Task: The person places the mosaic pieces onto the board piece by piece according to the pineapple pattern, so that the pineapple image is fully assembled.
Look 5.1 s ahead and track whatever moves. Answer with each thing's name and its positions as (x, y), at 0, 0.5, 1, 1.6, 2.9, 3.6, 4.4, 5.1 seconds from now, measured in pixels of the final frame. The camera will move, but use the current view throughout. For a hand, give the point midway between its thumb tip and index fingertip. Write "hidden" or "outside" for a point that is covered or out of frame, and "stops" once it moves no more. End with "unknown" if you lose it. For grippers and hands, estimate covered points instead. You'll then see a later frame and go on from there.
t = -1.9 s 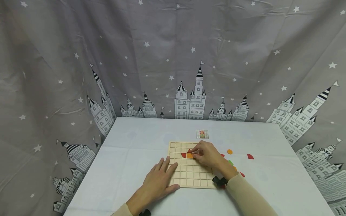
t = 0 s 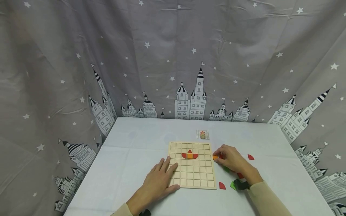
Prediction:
orange round tile: (216, 158) (211, 157) (202, 158) (194, 162) hidden (190, 162) stops
right hand: (207, 158) (202, 157) (194, 159) (187, 162) (182, 163) (212, 151) (212, 157) (209, 154)

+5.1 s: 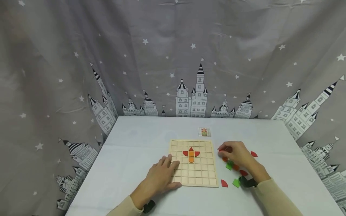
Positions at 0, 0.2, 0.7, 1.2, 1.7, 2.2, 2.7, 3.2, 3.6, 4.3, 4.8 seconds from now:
red quarter-circle tile: (222, 149) (219, 150) (210, 157) (201, 160) (199, 160) stops
right hand: (211, 152) (210, 152) (202, 159) (194, 161) (193, 162) (191, 162) (191, 162) (201, 162) (210, 169) (216, 183) (214, 183)

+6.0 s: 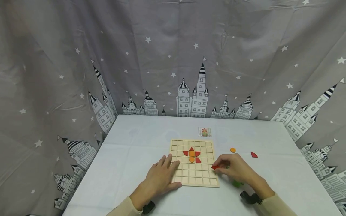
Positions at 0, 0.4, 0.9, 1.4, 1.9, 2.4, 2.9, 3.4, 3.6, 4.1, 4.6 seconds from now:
red quarter-circle tile: (215, 167) (200, 158) (188, 158) stops
right hand: (207, 169) (193, 159) (181, 156) (180, 156) (179, 159) (179, 160) (183, 157) (198, 153) (207, 153) (219, 163) (224, 165)

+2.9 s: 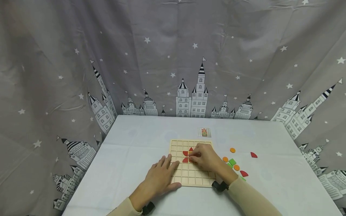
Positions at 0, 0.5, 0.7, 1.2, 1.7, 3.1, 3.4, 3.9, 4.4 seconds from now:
green square tile: (232, 162) (232, 162) (232, 162) (232, 162) (233, 162) (220, 161) (212, 162) (201, 166) (194, 167)
right hand: (183, 157) (198, 154) (206, 154) (219, 163) (224, 165) (213, 161) (205, 163) (194, 167) (188, 169)

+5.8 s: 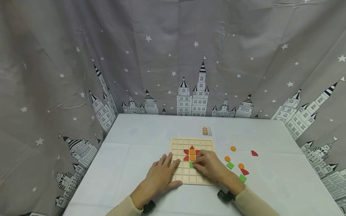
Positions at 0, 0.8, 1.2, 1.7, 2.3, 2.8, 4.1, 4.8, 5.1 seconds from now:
orange round tile: (228, 159) (228, 159) (228, 159) (228, 159) (225, 158) (218, 159) (199, 165) stops
right hand: (187, 165) (210, 157) (217, 159) (218, 159) (216, 158) (209, 159) (192, 167) stops

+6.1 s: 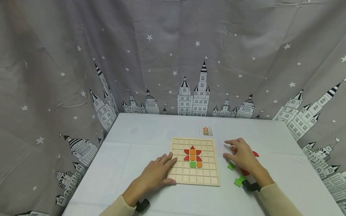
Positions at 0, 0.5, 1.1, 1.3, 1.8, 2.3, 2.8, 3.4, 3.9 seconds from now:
orange round tile: (234, 149) (234, 149) (234, 149) (233, 149) (230, 149) (222, 151) (212, 154) (200, 161) (191, 165)
right hand: (217, 148) (224, 149) (226, 150) (225, 150) (221, 150) (213, 151) (203, 155) (192, 161) (184, 165)

